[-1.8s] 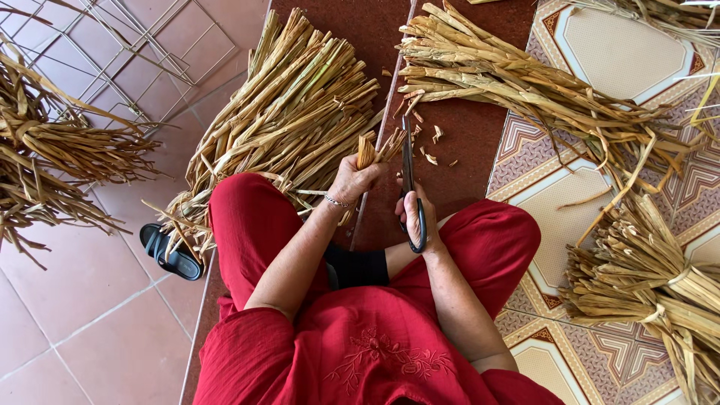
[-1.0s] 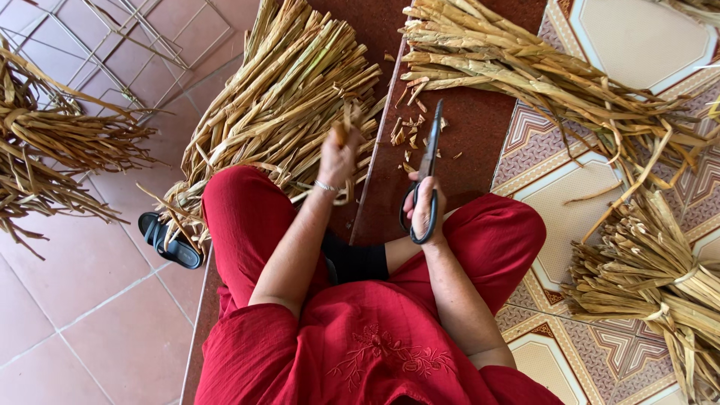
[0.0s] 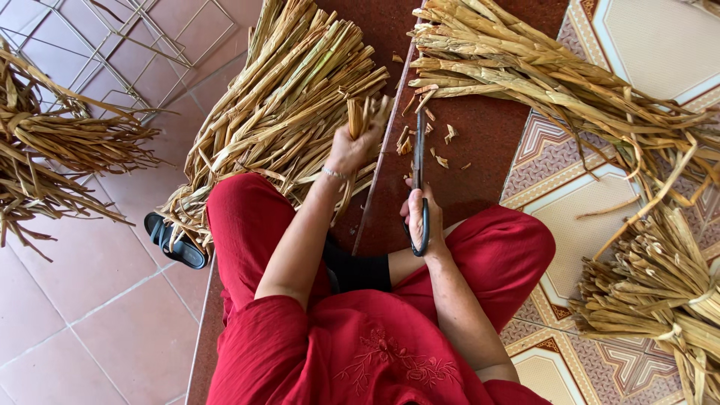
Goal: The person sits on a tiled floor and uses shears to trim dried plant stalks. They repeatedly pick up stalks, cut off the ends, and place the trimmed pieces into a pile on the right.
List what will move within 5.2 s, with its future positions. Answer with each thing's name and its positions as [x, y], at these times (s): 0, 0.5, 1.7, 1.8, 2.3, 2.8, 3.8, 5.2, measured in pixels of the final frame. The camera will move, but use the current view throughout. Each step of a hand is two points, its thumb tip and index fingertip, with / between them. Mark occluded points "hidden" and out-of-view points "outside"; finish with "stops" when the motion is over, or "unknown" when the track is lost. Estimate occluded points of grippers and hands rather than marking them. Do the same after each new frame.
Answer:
black-handled shears: [419, 183] [410, 194] [438, 185] [431, 184] [421, 181] [407, 187] [403, 191] [433, 180]
bunch of dried stalks: [359, 128] [365, 159] [329, 130] [336, 133] [346, 124] [363, 153] [363, 156] [357, 168]
left hand: [376, 131]/[377, 134] [387, 160]/[389, 160] [339, 134]/[327, 131] [341, 144]/[333, 141] [354, 132]/[352, 132] [384, 155]/[384, 156] [384, 157]/[384, 158] [372, 169]/[374, 162]
right hand: [417, 190]/[407, 181] [412, 203]/[402, 187] [446, 195]/[421, 183] [440, 195]/[415, 184] [424, 190]/[406, 182] [407, 193]/[397, 184] [404, 198]/[393, 197] [443, 188]/[416, 182]

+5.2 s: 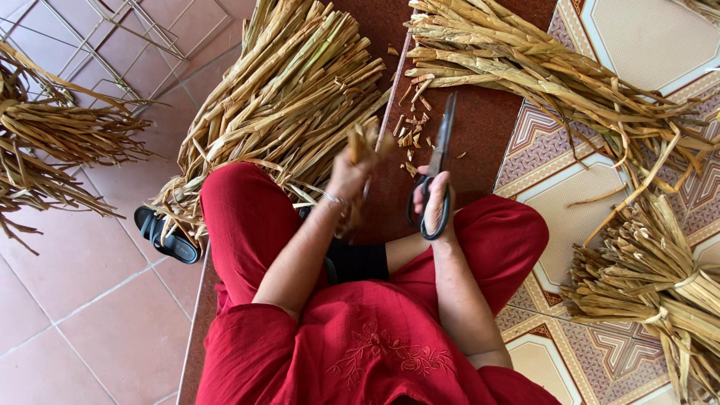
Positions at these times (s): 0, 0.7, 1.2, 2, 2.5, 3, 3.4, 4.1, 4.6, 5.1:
black-handled shears: [436, 169] [424, 144] [436, 165] [414, 196] [412, 187] [434, 178] [424, 160] [407, 182] [408, 192] [405, 194]
bunch of dried stalks: [360, 158] [361, 118] [361, 154] [372, 145] [370, 148] [330, 122] [357, 128] [359, 137] [363, 142] [370, 141]
left hand: [375, 159]/[378, 152] [356, 129]/[354, 122] [376, 155]/[374, 155] [393, 142]/[393, 141] [390, 150]/[390, 150] [338, 133]/[327, 127] [349, 138]/[349, 131] [379, 143]/[379, 137] [382, 150]/[383, 143] [392, 141]/[392, 135]
right hand: [447, 177]/[420, 171] [430, 177]/[410, 167] [430, 170]/[416, 161] [409, 186]/[409, 180] [407, 185]/[402, 180] [449, 181]/[418, 179] [440, 179]/[412, 176] [409, 182]/[399, 171] [408, 186]/[401, 177] [406, 189]/[398, 184]

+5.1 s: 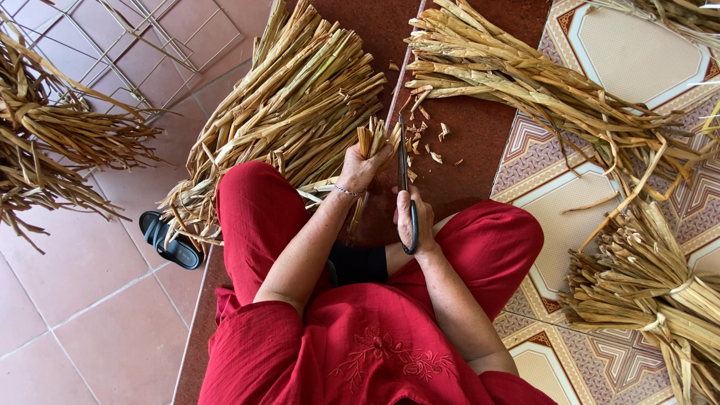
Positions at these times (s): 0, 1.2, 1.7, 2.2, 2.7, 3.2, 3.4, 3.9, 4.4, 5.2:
black-handled shears: [404, 185] [426, 168] [426, 165] [426, 160] [426, 160] [426, 160] [426, 160] [436, 165] [437, 166] [417, 198]
bunch of dried stalks: [369, 147] [398, 106] [460, 143] [523, 168] [514, 191] [367, 179] [349, 181] [360, 182] [356, 191] [354, 197]
left hand: [390, 148]/[390, 142] [436, 109]/[430, 86] [470, 178]/[468, 86] [327, 166]/[334, 155] [419, 190]/[437, 187] [346, 85]/[358, 95] [362, 91]/[363, 94] [391, 145]/[391, 138] [380, 145]/[376, 132] [380, 148]/[379, 139]
right hand: [404, 192]/[397, 188] [405, 179]/[433, 150] [435, 147]/[445, 130] [578, 156]/[573, 152] [526, 187]/[528, 171] [367, 224]/[368, 219] [365, 226]/[342, 218] [430, 189]/[441, 170] [429, 167]/[447, 160] [402, 201]/[424, 173]

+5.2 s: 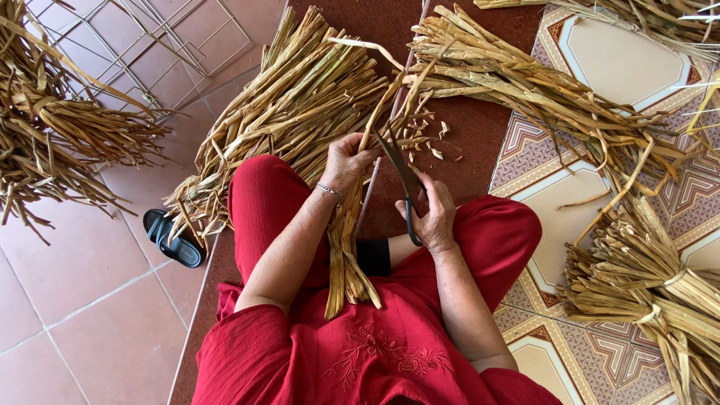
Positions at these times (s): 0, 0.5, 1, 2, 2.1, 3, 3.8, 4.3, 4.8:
black-handled shears: [406, 182] [400, 189] [457, 169] [466, 172] [453, 172] [447, 172] [461, 167] [434, 171] [407, 168]
bunch of dried stalks: [351, 197] [351, 197] [344, 194] [339, 181] [339, 183] [340, 188] [329, 197] [323, 191] [306, 178]
left hand: [376, 149]/[376, 140] [378, 150]/[378, 143] [372, 158]/[376, 145] [349, 139]/[353, 135] [349, 139]/[352, 136] [354, 148]/[352, 154] [334, 168]/[347, 154] [327, 155]/[333, 146] [291, 123]/[301, 120]
right hand: [398, 198]/[419, 171] [394, 200]/[404, 182] [448, 187]/[444, 163] [460, 186]/[448, 168] [445, 190]/[438, 168] [449, 185]/[429, 175] [473, 184]/[439, 165] [418, 178]/[427, 177] [407, 192]/[413, 164]

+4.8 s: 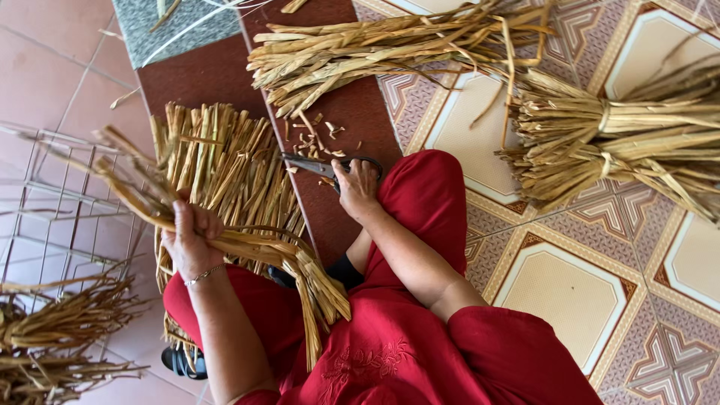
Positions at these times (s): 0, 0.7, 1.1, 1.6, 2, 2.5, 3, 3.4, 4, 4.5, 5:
black-handled shears: [328, 170] [326, 178] [326, 178] [326, 178] [326, 178] [326, 178] [325, 162] [321, 177] [324, 185] [320, 189] [313, 202]
bunch of dried stalks: [225, 239] [298, 218] [364, 184] [441, 127] [415, 49] [388, 50] hidden hidden hidden hidden hidden
small bunch of dried stalks: hidden hidden hidden hidden hidden hidden hidden hidden [247, 167] [275, 188] [293, 189]
left hand: [178, 202]/[189, 193] [286, 167]/[283, 170] [359, 228]/[340, 163] [346, 158]/[349, 151] [320, 78]/[306, 47] [331, 93]/[306, 39] [246, 140]/[244, 136] [271, 201]/[263, 185] [255, 180]/[243, 167] [274, 185]/[288, 180] [291, 189]/[303, 186]
right hand: [346, 188]/[335, 161] [290, 252]/[289, 220] [355, 172]/[350, 173] [521, 79]/[512, 76] [476, 14]/[485, 28] [458, 36]/[457, 43] [335, 191]/[335, 174] [342, 196]/[342, 174] [336, 198]/[335, 167] [334, 196]/[322, 190] [322, 206]/[313, 198]

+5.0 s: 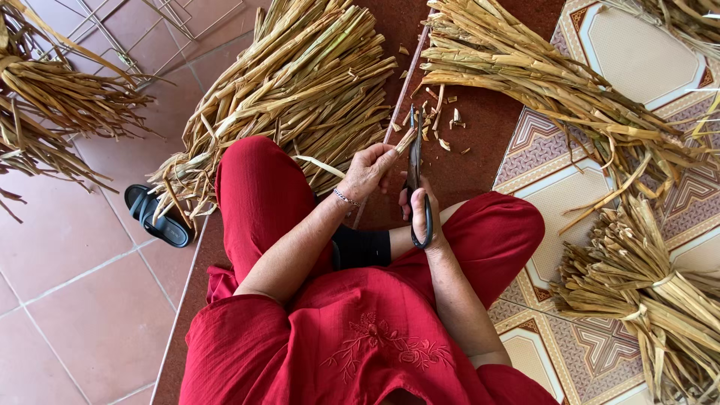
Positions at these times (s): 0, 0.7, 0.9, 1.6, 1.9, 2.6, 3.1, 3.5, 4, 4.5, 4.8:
black-handled shears: [414, 180] [424, 172] [436, 169] [427, 172] [412, 177] [407, 180] [406, 175] [404, 181] [403, 183] [404, 178] [405, 178]
small bunch of dried stalks: [390, 153] [366, 142] [339, 144] [355, 137] [375, 135] [381, 149] stops
left hand: [392, 153]/[399, 155] [377, 139]/[375, 138] [348, 146]/[344, 144] [362, 149]/[358, 145] [381, 146]/[380, 144] [389, 159]/[389, 158] [383, 156]/[381, 156] [380, 151]/[379, 152] [381, 153]/[378, 156] [383, 157]/[381, 158] [384, 161]/[383, 160]
right hand: [422, 189]/[405, 173] [425, 182]/[408, 179] [442, 176]/[419, 174] [430, 180]/[412, 177] [414, 182]/[404, 172] [407, 187]/[399, 183] [410, 182]/[396, 175] [405, 188]/[397, 182] [405, 187]/[393, 189] [408, 184]/[393, 187] [419, 181]/[397, 187]

